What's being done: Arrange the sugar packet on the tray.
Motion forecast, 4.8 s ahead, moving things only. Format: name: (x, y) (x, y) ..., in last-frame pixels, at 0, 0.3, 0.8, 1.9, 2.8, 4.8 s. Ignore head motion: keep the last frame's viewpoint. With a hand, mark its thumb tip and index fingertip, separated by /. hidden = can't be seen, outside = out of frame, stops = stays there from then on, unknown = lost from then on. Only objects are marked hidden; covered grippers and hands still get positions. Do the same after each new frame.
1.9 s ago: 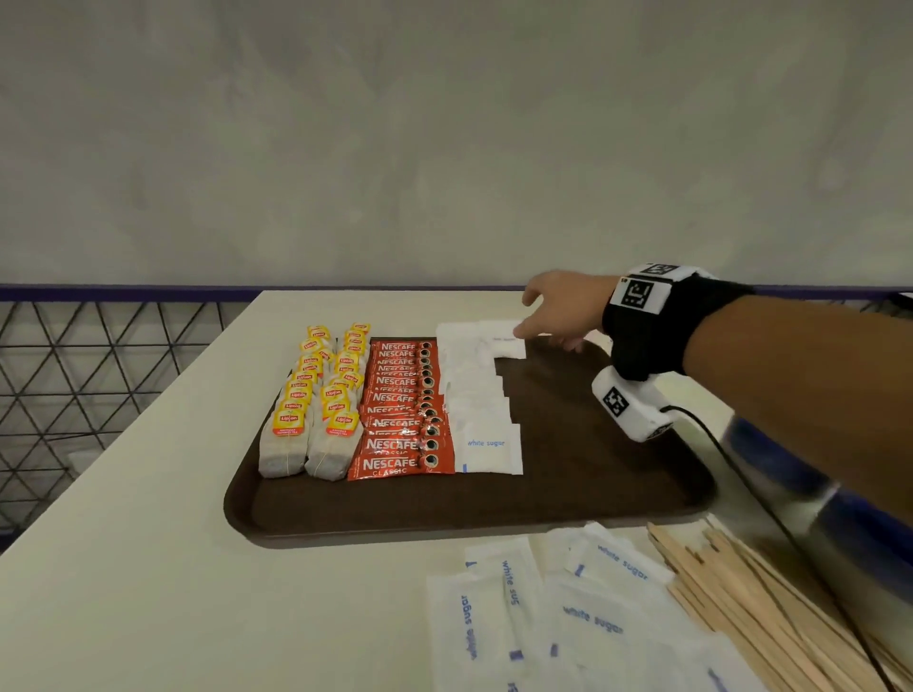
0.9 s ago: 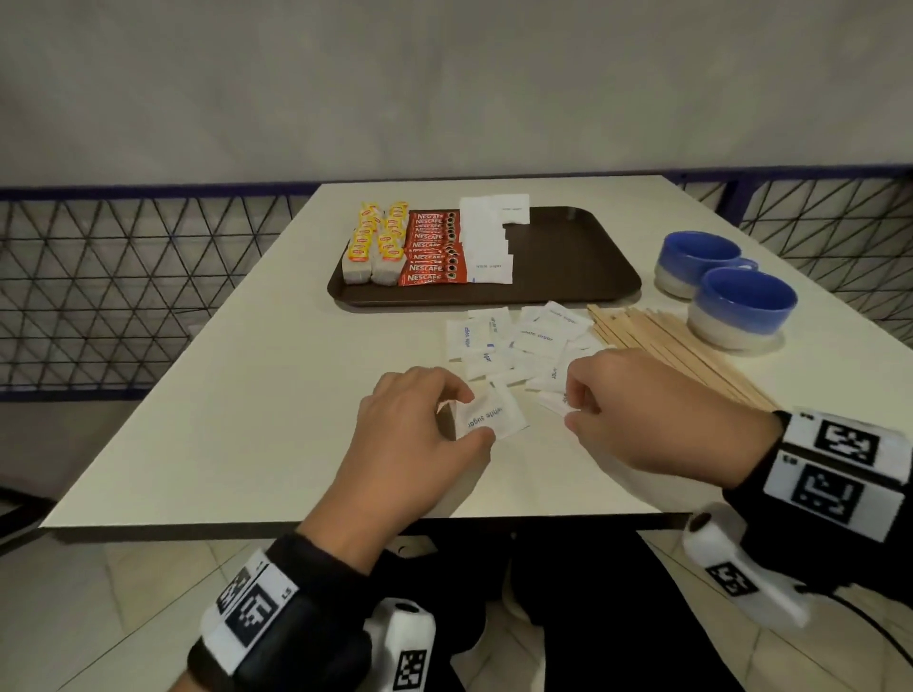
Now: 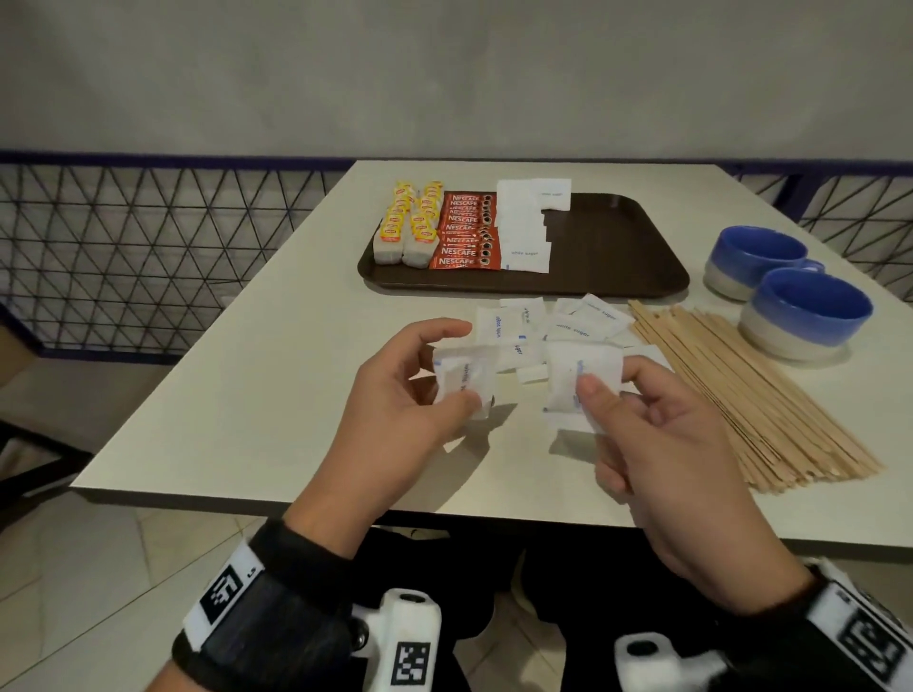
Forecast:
white sugar packet: (465, 380) (480, 386) (483, 383) hidden hidden hidden
white sugar packet: (582, 382) (556, 365) (548, 380) (503, 377) (512, 382) hidden
left hand: (477, 399)/(477, 336) (484, 378)/(490, 379) (480, 385)/(477, 329) (504, 406)/(489, 347) (504, 402)/(520, 388) unknown
right hand: (585, 387)/(575, 395) (558, 369)/(544, 357) (537, 393)/(563, 334) (528, 393)/(524, 383) (526, 388)/(514, 392) unknown

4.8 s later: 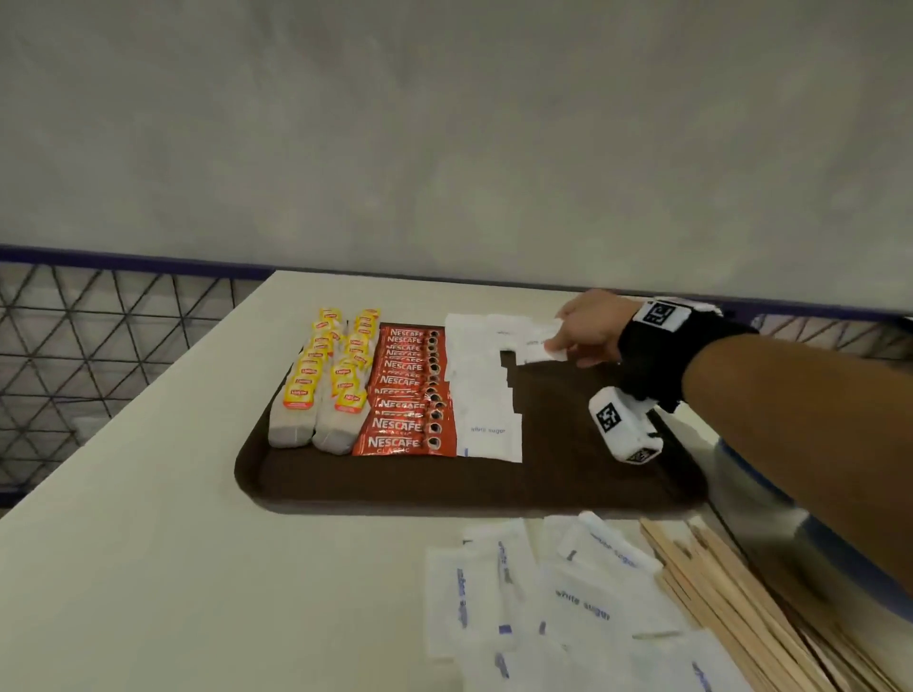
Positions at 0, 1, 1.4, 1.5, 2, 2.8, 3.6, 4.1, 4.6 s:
white sugar packet: hidden hidden hidden hidden (582, 631) outside outside outside outside
white sugar packet: hidden hidden hidden hidden hidden hidden (591, 668) outside outside

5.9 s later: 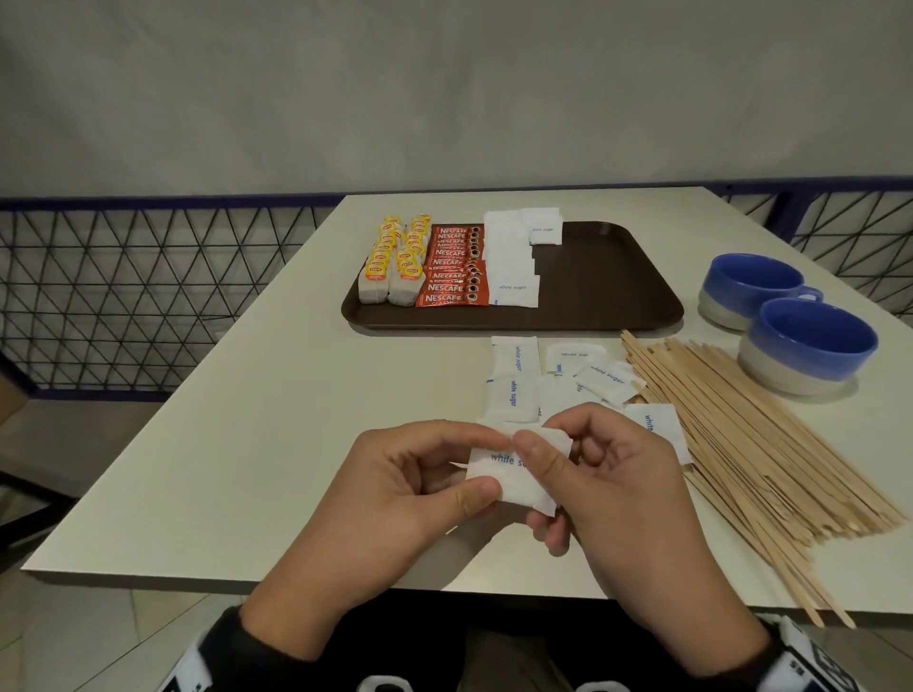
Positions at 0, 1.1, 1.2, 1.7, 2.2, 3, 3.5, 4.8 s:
white sugar packet: (516, 468) (510, 449) (507, 447) (516, 460) hidden hidden hidden (539, 233)
left hand: (491, 489)/(509, 454) (489, 485)/(493, 457) (491, 481)/(494, 453) (497, 513)/(502, 474) unknown
right hand: (521, 444)/(538, 458) (538, 443)/(526, 438) (538, 442)/(524, 435) (518, 466)/(510, 453) unknown

